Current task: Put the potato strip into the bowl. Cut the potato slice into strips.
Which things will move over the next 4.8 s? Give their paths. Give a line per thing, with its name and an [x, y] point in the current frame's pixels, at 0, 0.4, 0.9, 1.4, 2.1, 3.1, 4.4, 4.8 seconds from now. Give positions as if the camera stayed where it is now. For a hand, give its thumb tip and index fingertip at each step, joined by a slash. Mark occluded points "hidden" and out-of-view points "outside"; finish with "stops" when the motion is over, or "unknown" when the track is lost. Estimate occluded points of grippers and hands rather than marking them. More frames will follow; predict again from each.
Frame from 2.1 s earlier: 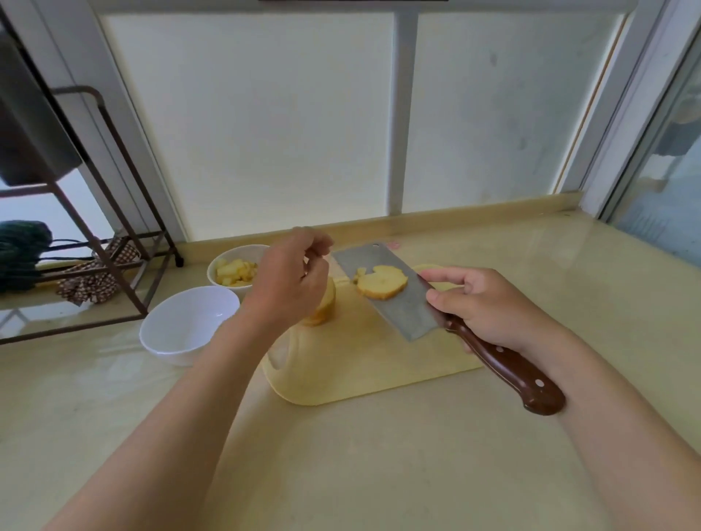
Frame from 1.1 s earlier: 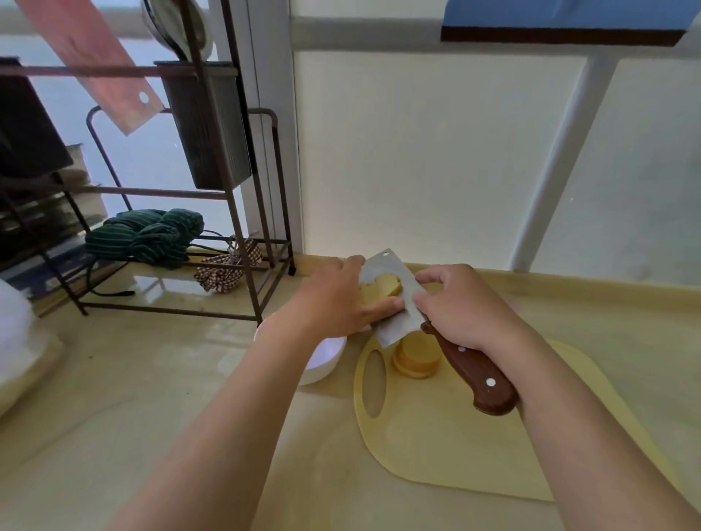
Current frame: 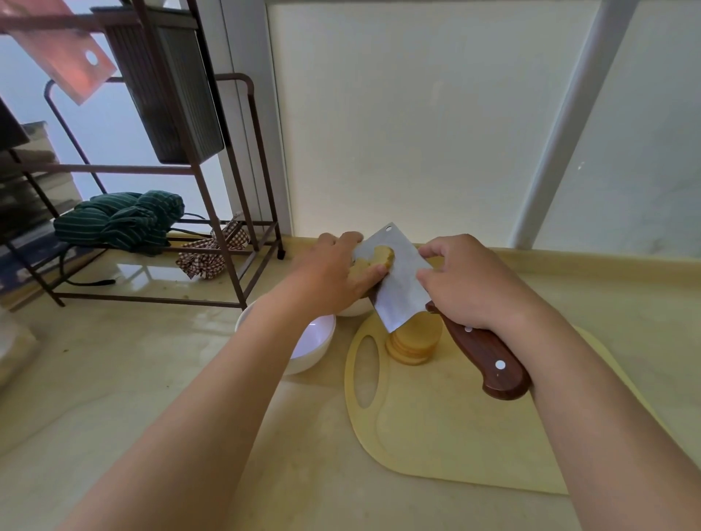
cleaver with brown wooden handle: [405, 289] [408, 288] [416, 281] [419, 278] [421, 284] [539, 347] [591, 355] [584, 360]
round potato slice: [416, 332] [416, 332] [416, 332] [416, 332] [416, 332] [420, 315] hidden [510, 388]
left hand: [381, 266]/[360, 235] [368, 270]/[388, 259] [357, 266]/[365, 263] [354, 291]/[345, 265] [347, 264]/[349, 253] [444, 330]/[433, 279] [555, 365]/[536, 376] [520, 411]/[515, 383]
right hand: [426, 269]/[412, 251] [428, 269]/[410, 255] [441, 265]/[424, 254] [443, 261]/[427, 242] [442, 262]/[432, 241] [577, 341]/[558, 311] [627, 350]/[610, 308] [623, 352]/[602, 309]

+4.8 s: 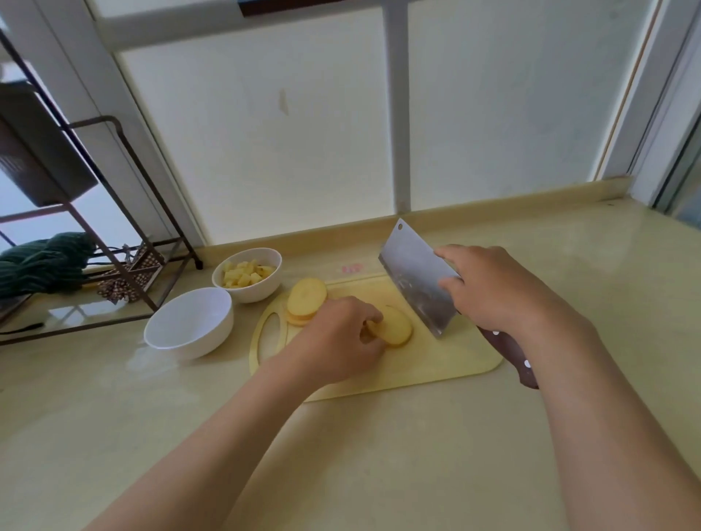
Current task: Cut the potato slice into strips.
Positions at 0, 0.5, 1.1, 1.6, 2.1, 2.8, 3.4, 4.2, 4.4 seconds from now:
cleaver with brown wooden handle: [427, 287] [420, 292] [414, 298] [407, 303] [407, 311] [409, 309] [415, 311] [398, 315] [385, 303]
round potato slice: [390, 325] [403, 326] [402, 332] hidden hidden [401, 333] [403, 335] [400, 339] [398, 339]
left hand: [380, 337]/[381, 318] [396, 345]/[402, 329] [399, 339]/[405, 331] [405, 333]/[405, 332] [407, 332]/[404, 327] [391, 334]/[392, 339] [393, 334]/[400, 333] stops
right hand: [445, 273]/[435, 245] [435, 288]/[423, 266] [446, 302]/[394, 249] [439, 305]/[388, 245] [439, 320]/[383, 255] [441, 315]/[389, 252] [449, 318]/[399, 251] [432, 324]/[380, 258] [412, 314]/[369, 249]

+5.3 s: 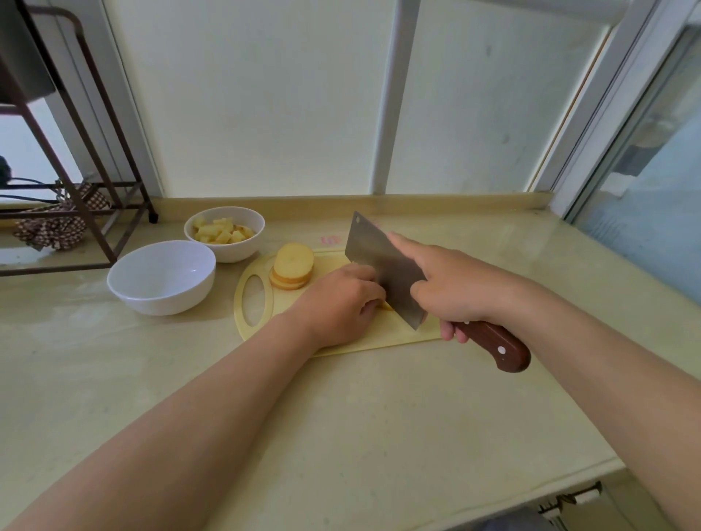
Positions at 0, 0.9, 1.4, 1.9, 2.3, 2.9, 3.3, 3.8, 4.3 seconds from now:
cleaver with brown wooden handle: [394, 278] [379, 269] [406, 285] [446, 270] [448, 282] [430, 274] [421, 268] [435, 284] [421, 280]
round potato slice: [384, 304] [380, 304] [383, 301] [381, 291] [382, 290] [383, 291] [383, 292] [388, 293] [393, 297]
left hand: [374, 299]/[380, 307] [371, 300]/[379, 302] [371, 295]/[372, 300] [367, 294]/[367, 269] [373, 297]/[373, 261] [380, 294]/[378, 269] [385, 298]/[383, 265] [390, 304]/[387, 264] [397, 302]/[382, 280]
right hand: [429, 283]/[385, 220] [408, 282]/[369, 218] [439, 290]/[395, 229] [477, 286]/[445, 225] [473, 295]/[441, 242] [464, 275]/[424, 223] [457, 269]/[410, 219] [467, 283]/[426, 229] [447, 287]/[417, 227]

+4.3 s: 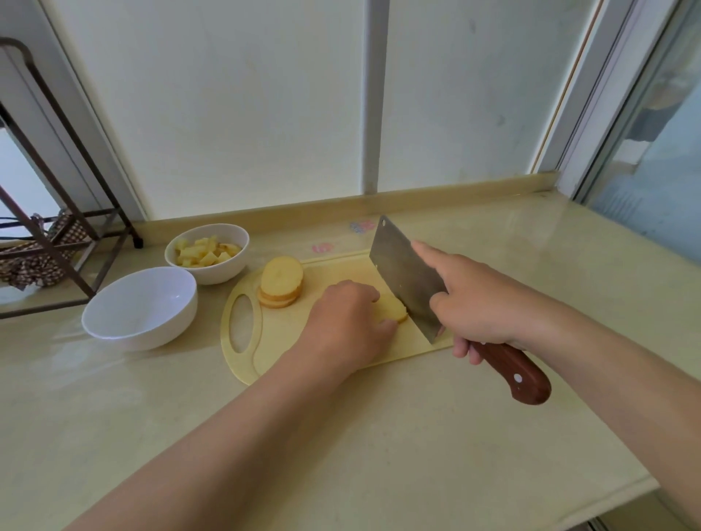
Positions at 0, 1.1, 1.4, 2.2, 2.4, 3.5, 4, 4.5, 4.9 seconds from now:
cleaver with brown wooden handle: [416, 287] [415, 286] [410, 291] [386, 280] [393, 287] [402, 310] [383, 295] [389, 302] [393, 299]
round potato slice: [389, 307] [393, 313] [393, 319] [390, 321] [389, 322] [386, 328] [381, 330] stops
left hand: [394, 312]/[377, 288] [391, 327]/[396, 318] [392, 327]/[394, 324] [390, 332]/[391, 330] [375, 334]/[383, 332] [377, 330]/[384, 330] [373, 331]/[379, 335] [367, 331]/[369, 339] [367, 330]/[370, 336]
right hand: [445, 293]/[408, 229] [447, 291]/[403, 227] [443, 298]/[396, 233] [417, 301]/[384, 231] [426, 301]/[386, 231] [441, 316]/[392, 245] [415, 307]/[379, 239] [426, 314]/[382, 243] [436, 309]/[384, 238]

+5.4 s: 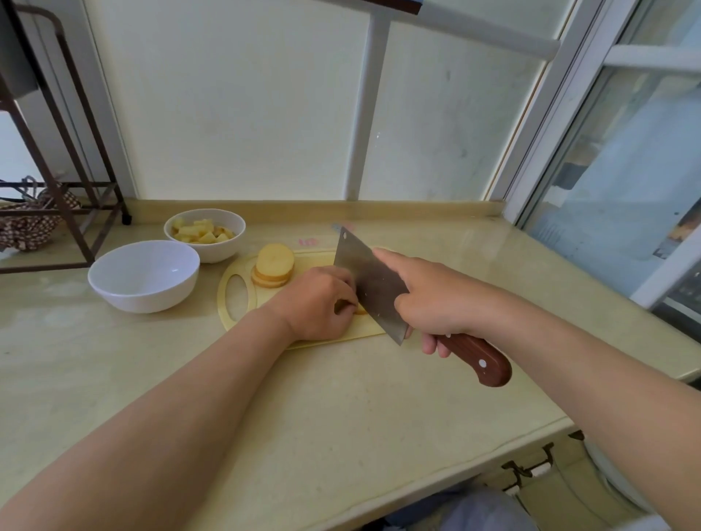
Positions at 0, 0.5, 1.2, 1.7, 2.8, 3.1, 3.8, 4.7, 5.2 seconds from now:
cleaver with brown wooden handle: [379, 291] [345, 268] [373, 288] [365, 289] [425, 285] [422, 299] [387, 306] [390, 310] [380, 315]
round potato slice: [359, 308] [357, 307] [354, 306] [349, 308] [360, 298] [360, 296] [371, 291] [357, 299] [356, 301]
left hand: [349, 308]/[357, 311] [345, 312]/[357, 314] [340, 306]/[342, 310] [340, 306]/[343, 311] [343, 302]/[341, 304] [357, 305]/[344, 281] [372, 296]/[357, 276] [323, 292]/[318, 298] [331, 288]/[326, 298]
right hand: [413, 297]/[372, 240] [372, 289]/[346, 229] [406, 295]/[370, 234] [396, 298]/[364, 236] [446, 302]/[437, 252] [444, 316]/[429, 275] [397, 308]/[405, 309] [408, 310]/[407, 312] [397, 312]/[398, 313]

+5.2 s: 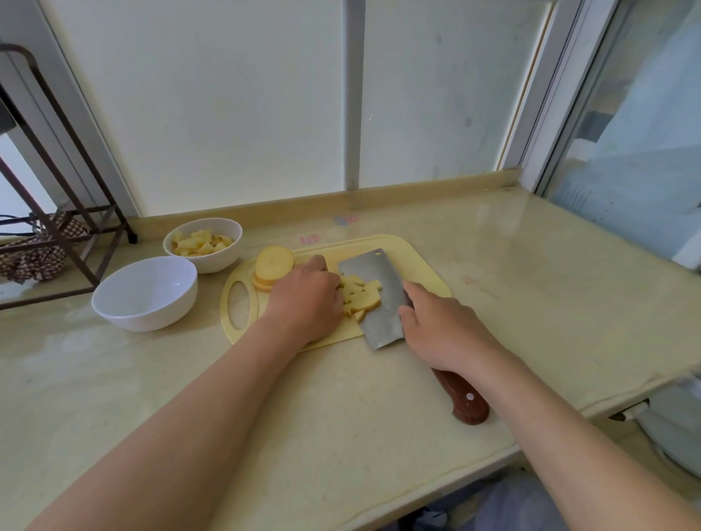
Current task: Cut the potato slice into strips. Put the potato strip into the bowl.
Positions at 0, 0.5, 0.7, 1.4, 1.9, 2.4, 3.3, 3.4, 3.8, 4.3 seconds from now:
cleaver with brown wooden handle: [386, 308] [387, 309] [388, 308] [388, 309] [388, 309] [398, 300] [246, 209] [240, 212] [240, 225] [242, 232]
round potato slice: [359, 296] [363, 295] [362, 295] [363, 294] [365, 294] [375, 283] [220, 198] [214, 206] [214, 220] [214, 217]
left hand: [333, 286]/[329, 296] [337, 283]/[338, 290] [335, 297]/[342, 291] [350, 306]/[351, 270] [348, 299]/[351, 278] [340, 264]/[350, 250] [225, 221]/[193, 173] [230, 225]/[192, 177] [235, 225]/[193, 189] [226, 219]/[205, 192]
right hand: [403, 304]/[405, 305] [404, 304]/[405, 307] [404, 304]/[407, 307] [406, 304]/[402, 289] [406, 302]/[401, 284] [417, 296]/[405, 281] [274, 208]/[251, 201] [265, 212]/[243, 206] [257, 218]/[236, 208] [262, 218]/[241, 205]

